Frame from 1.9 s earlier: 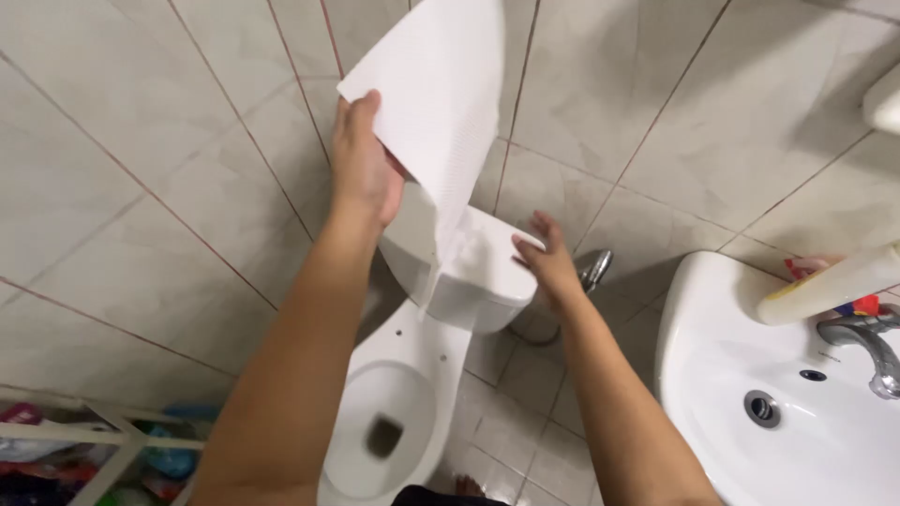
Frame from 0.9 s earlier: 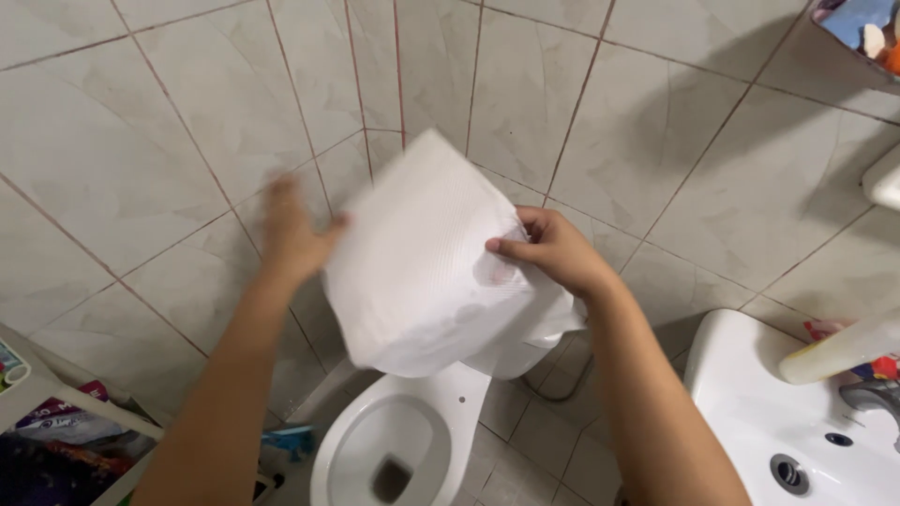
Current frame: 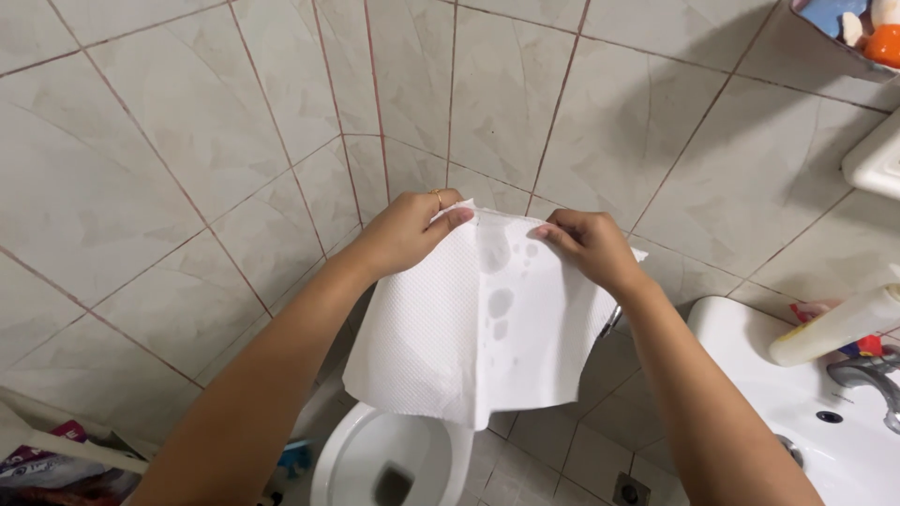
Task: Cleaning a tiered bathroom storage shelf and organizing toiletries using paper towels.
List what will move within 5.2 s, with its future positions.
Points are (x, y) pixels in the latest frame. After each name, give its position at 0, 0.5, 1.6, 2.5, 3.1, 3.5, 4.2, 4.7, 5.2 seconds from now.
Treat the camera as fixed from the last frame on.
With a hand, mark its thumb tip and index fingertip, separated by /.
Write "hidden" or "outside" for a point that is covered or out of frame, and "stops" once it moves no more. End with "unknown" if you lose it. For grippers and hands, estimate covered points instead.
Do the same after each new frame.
white paper towel with wet spots: (537, 312) (546, 270) (548, 443) (613, 397) (668, 413) (692, 424) (689, 423) (697, 360) (546, 301)
plain white paper towel: (419, 326) (427, 309) (492, 171) (711, 298) (810, 290) (814, 310) (776, 328) (798, 341) (798, 341)
left hand: (473, 213)/(458, 226) (427, 191)/(420, 203) (350, 136)/(374, 153) (655, 291)/(658, 219) (780, 283)/(781, 263) (804, 300)/(809, 287) (801, 315)/(774, 290) (776, 286)/(737, 264) (514, 286)/(503, 273)
right hand: (536, 230)/(545, 237) (553, 217)/(562, 227) (557, 351)/(542, 363) (687, 313)/(674, 311) (700, 354)/(692, 346) (719, 351)/(708, 342) (713, 356)/(704, 349) (735, 313)/(730, 301) (551, 324)/(535, 291)

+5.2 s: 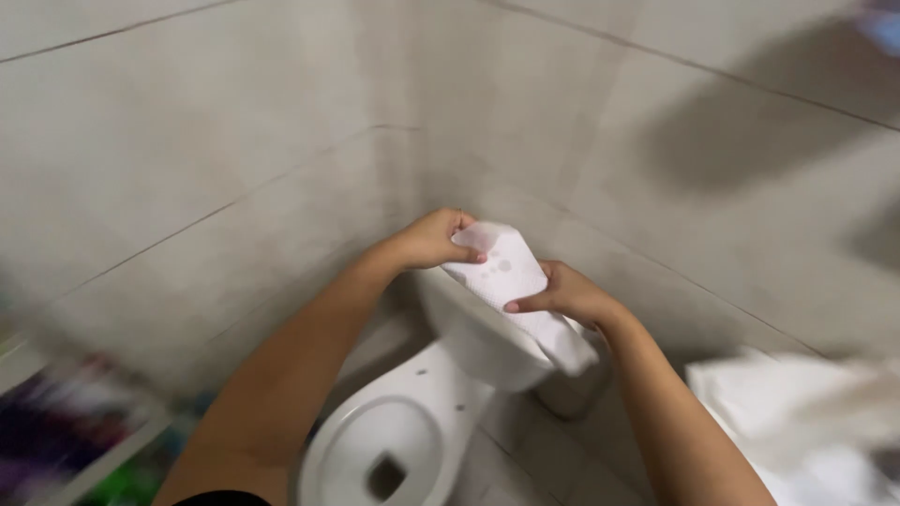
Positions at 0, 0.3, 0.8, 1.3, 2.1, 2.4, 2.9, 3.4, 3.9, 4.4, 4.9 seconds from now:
white paper towel with wet spots: (513, 284) (350, 305) (80, 389) outside outside outside outside outside outside outside outside
left hand: (484, 264)/(480, 252) (292, 286)/(276, 251) outside outside outside outside outside outside outside outside outside
right hand: (509, 305)/(507, 274) (341, 321)/(334, 306) (82, 374)/(56, 360) outside outside outside outside outside outside outside outside

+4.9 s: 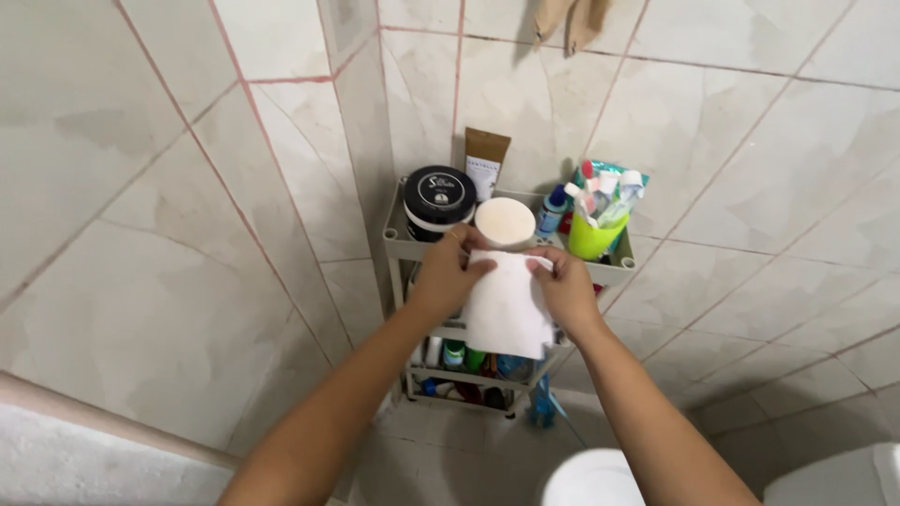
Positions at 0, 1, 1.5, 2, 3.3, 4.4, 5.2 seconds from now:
white paper towel with wet spots: (508, 302) (493, 297) (532, 286) (759, 330) outside (653, 368) (482, 259)
black-lidded hair treatment jar: (439, 200) (431, 193) (440, 154) (718, 155) outside hidden hidden
brown and white tube: (484, 160) (484, 160) (484, 160) (484, 160) (484, 160) (484, 160) (456, 166)
left hand: (493, 263)/(482, 246) (457, 235)/(386, 158) (462, 194)/(377, 113) (706, 201)/(660, 81) outside (548, 229)/(588, 193) (450, 159)/(443, 148)
right hand: (530, 262)/(529, 246) (456, 242)/(443, 222) (491, 207)/(481, 181) (748, 228)/(723, 188) outside (611, 283)/(602, 290) (466, 193)/(480, 149)

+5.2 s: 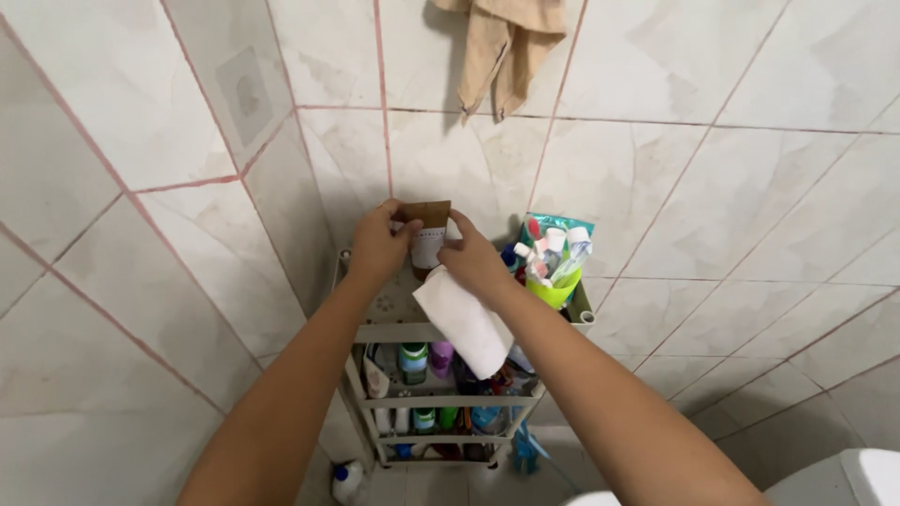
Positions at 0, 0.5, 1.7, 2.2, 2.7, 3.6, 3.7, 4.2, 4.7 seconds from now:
white paper towel with wet spots: (464, 320) (494, 275) outside outside outside (661, 377) (623, 367) (577, 353) (633, 344)
brown and white tube: (426, 232) (463, 175) outside outside outside stops
green cup with toothbrushes and toothpaste: (553, 277) (553, 277) (553, 277) (553, 277) (553, 277) (553, 277) (553, 277) (542, 268) (630, 243)
left hand: (419, 223)/(411, 211) (453, 159)/(438, 138) outside outside outside (491, 247)/(474, 193) (464, 251)/(452, 202) (519, 295)/(494, 239) (595, 276)/(566, 209)
right hand: (440, 256)/(449, 208) (482, 169)/(496, 142) outside outside outside (608, 314)/(613, 268) (567, 315)/(585, 264) (530, 301)/(551, 259) (596, 278)/(622, 233)

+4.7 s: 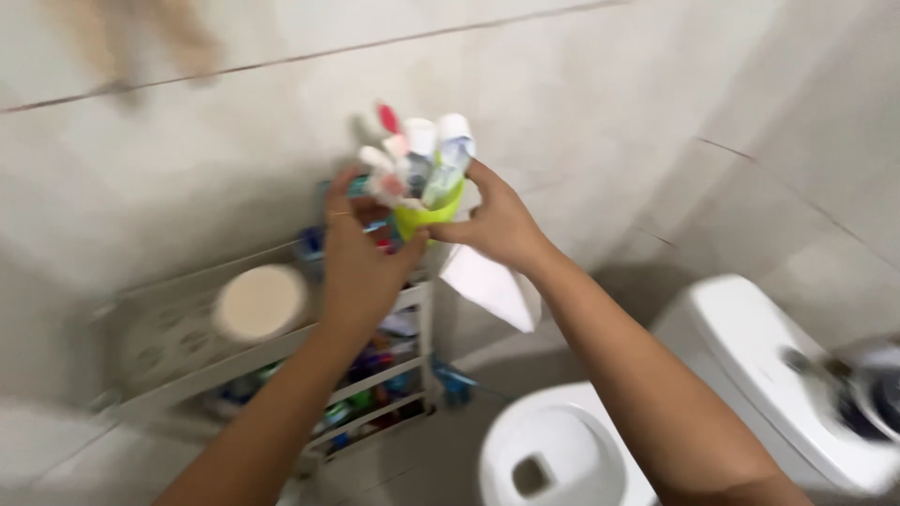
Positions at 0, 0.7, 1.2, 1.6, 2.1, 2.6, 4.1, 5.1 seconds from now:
white paper towel with wet spots: (492, 285) (820, 414) (786, 427) (789, 435) (761, 418) (579, 339) (454, 371) (811, 418)
green cup with toothbrushes and toothpaste: (426, 197) (813, 310) (799, 288) (811, 286) (845, 315) stops
round cream-colored jar: (262, 302) (262, 302) (262, 302) (262, 302) (262, 302) (262, 302) (306, 258) (798, 291)
left hand: (423, 233)/(360, 164) (831, 341)/(808, 284) (801, 310)/(777, 274) (813, 312)/(809, 284) (741, 291)/(745, 298) (489, 224)/(479, 195) (343, 297)/(272, 239) (804, 324)/(768, 263)
right hand: (430, 231)/(445, 163) (803, 334)/(851, 304) (780, 364)/(796, 343) (789, 365)/(788, 346) (751, 346)/(736, 331) (533, 268)/(513, 260) (395, 309)/(374, 272) (810, 353)/(814, 333)

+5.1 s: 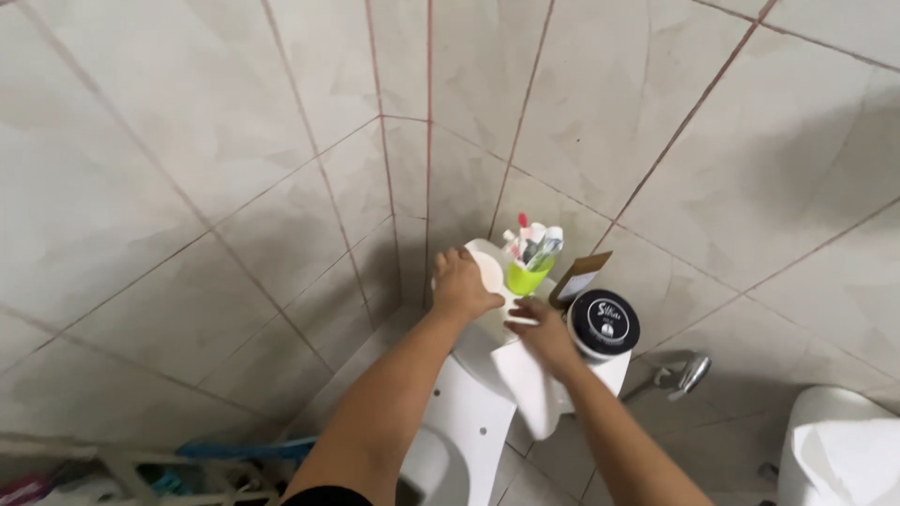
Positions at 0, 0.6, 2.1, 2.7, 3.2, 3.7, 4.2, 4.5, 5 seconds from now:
white paper towel with wet spots: (527, 385) (516, 384) (89, 433) (276, 403) (571, 424) (608, 410) (534, 370) (348, 374) (107, 439)
small blue bottle: hidden hidden outside outside (494, 310) (518, 297) (518, 324) (518, 347) hidden
teal and red Colgate pouch: outside outside outside outside outside outside outside outside (8, 364)
left hand: (498, 301)/(460, 250) (496, 294)/(472, 237) outside (123, 335)/(85, 315) (504, 321)/(487, 301) (518, 313)/(505, 294) (470, 300)/(460, 317) (144, 323)/(128, 301) outside
right hand: (512, 325)/(517, 301) (498, 325)/(502, 303) outside (220, 332)/(218, 323) (547, 356)/(546, 347) (589, 340)/(586, 337) (512, 304)/(507, 301) (292, 296)/(286, 298) (1, 388)/outside

